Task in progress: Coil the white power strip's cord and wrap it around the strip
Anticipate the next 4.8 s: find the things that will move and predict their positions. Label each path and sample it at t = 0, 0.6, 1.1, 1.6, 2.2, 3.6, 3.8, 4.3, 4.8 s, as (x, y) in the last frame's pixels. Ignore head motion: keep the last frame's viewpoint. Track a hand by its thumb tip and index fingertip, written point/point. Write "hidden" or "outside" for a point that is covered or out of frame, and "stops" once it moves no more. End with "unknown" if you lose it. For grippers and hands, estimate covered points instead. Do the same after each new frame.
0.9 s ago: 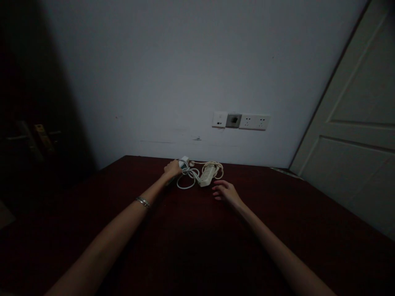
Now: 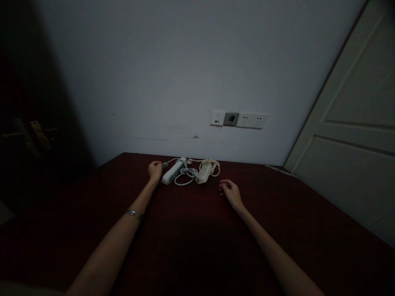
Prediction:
cream power strip with knotted cord: (206, 172) (206, 172) (206, 172) (206, 172) (206, 172) (209, 169) (212, 163) (212, 162) (208, 181)
left hand: (161, 165)/(162, 163) (156, 176)/(159, 173) (157, 176)/(161, 174) (157, 177)/(162, 175) (169, 154)/(172, 150) (215, 171)/(210, 158) (217, 167)/(213, 150) (214, 171)/(214, 149) (194, 177)/(194, 173)
right hand: (222, 185)/(220, 183) (233, 189)/(233, 186) (233, 189)/(233, 188) (233, 189)/(233, 187) (232, 186)/(232, 183) (225, 160)/(224, 160) (227, 153)/(224, 156) (219, 157)/(217, 158) (225, 174)/(223, 174)

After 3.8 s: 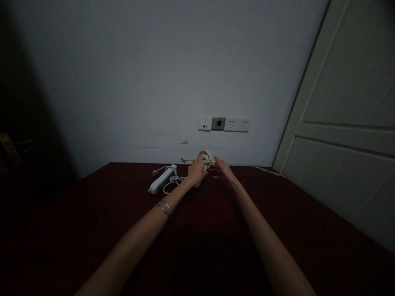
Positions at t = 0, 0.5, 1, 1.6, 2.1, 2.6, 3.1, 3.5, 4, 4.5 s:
cream power strip with knotted cord: (201, 169) (199, 167) (196, 187) (185, 207) (181, 212) (180, 215) (181, 219) (182, 216) (183, 202) (168, 205)
left hand: (206, 172)/(201, 156) (201, 177)/(199, 154) (180, 185)/(179, 181) (167, 181)/(173, 183) (167, 181)/(171, 184) (170, 181)/(176, 181) (189, 198)/(190, 200) (195, 211)/(194, 202) (179, 214)/(180, 206) (152, 221)/(166, 213)
right hand: (215, 157)/(212, 161) (205, 162)/(204, 163) (212, 180)/(210, 180) (198, 192)/(196, 195) (195, 195)/(193, 200) (203, 190)/(202, 197) (181, 210)/(178, 191) (184, 195)/(183, 190) (234, 166)/(231, 166) (268, 153)/(264, 160)

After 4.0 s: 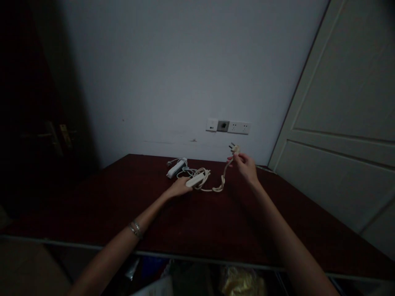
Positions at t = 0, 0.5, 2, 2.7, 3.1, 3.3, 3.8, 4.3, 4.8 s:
cream power strip with knotted cord: (196, 180) (186, 179) (188, 183) (195, 187) (193, 187) (191, 188) (191, 194) (194, 198) (192, 198)
left hand: (192, 189)/(193, 184) (179, 185)/(186, 183) (185, 179)/(196, 186) (192, 181)/(203, 192) (191, 181)/(202, 189) (189, 181)/(199, 189) (187, 188)/(193, 194) (192, 195)/(193, 192) (195, 205)/(193, 176)
right hand: (234, 153)/(232, 155) (258, 147)/(256, 152) (212, 193)/(206, 192) (206, 197)/(208, 196) (205, 194)/(207, 193) (209, 193)/(209, 193) unknown

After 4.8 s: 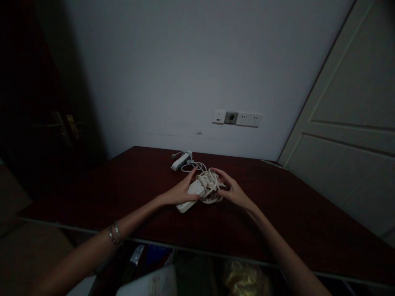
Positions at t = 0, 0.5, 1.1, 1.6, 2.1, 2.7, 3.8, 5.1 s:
cream power strip with knotted cord: (197, 192) (199, 192) (198, 190) (199, 188) (202, 190) (201, 189) (202, 196) (172, 189)
left hand: (200, 198)/(198, 168) (205, 199)/(204, 178) (202, 198)/(201, 176) (201, 199)/(202, 175) (205, 202)/(208, 176) (204, 201)/(210, 176) (194, 206)/(212, 184) (168, 196)/(180, 181)
right hand: (217, 193)/(212, 170) (215, 183)/(214, 169) (212, 192)/(206, 173) (215, 185)/(208, 177) (220, 178)/(218, 170) (216, 172)/(216, 164) (237, 131)/(243, 134) unknown

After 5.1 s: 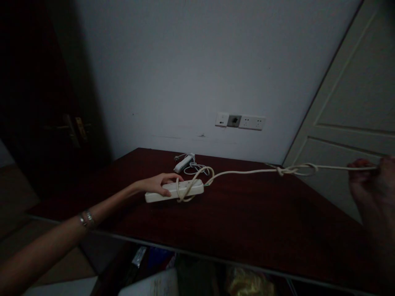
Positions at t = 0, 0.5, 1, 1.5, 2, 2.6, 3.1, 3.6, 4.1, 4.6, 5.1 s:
cream power strip with knotted cord: (175, 191) (180, 176) (192, 187) (197, 200) (191, 197) (186, 188) (190, 190) (183, 186) (184, 194) (191, 198) (196, 204)
left hand: (171, 197)/(183, 183) (179, 181)/(184, 164) (186, 200)/(197, 176) (186, 213)/(205, 192) (180, 210)/(198, 179) (182, 199)/(190, 175) (190, 200)/(192, 179) (184, 193)/(187, 177) (185, 202)/(188, 184) (191, 212)/(193, 186) (193, 220)/(198, 192)

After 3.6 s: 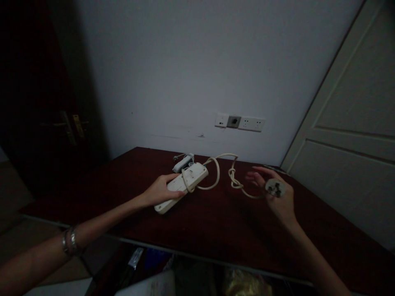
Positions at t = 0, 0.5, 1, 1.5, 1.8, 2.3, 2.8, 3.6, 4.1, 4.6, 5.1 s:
cream power strip with knotted cord: (182, 187) (184, 195) (190, 198) (196, 205) (197, 206) (191, 194) (197, 178) (203, 189) (188, 207) (156, 207) (144, 180)
left hand: (183, 193)/(186, 177) (184, 203)/(187, 184) (190, 213)/(193, 187) (192, 221)/(197, 192) (195, 221)/(199, 196) (188, 206)/(190, 185) (193, 191)/(193, 169) (198, 204)/(205, 181) (177, 222)/(191, 196) (140, 215)/(162, 193) (141, 185)/(154, 172)
right hand: (252, 176)/(251, 171) (231, 203)/(233, 177) (227, 192)/(229, 177) (227, 189)/(233, 180) (230, 188)/(223, 182) (222, 195)/(222, 186) (231, 204)/(233, 193) (302, 156)/(304, 153) (307, 167)/(314, 168) (323, 180)/(343, 184) unknown

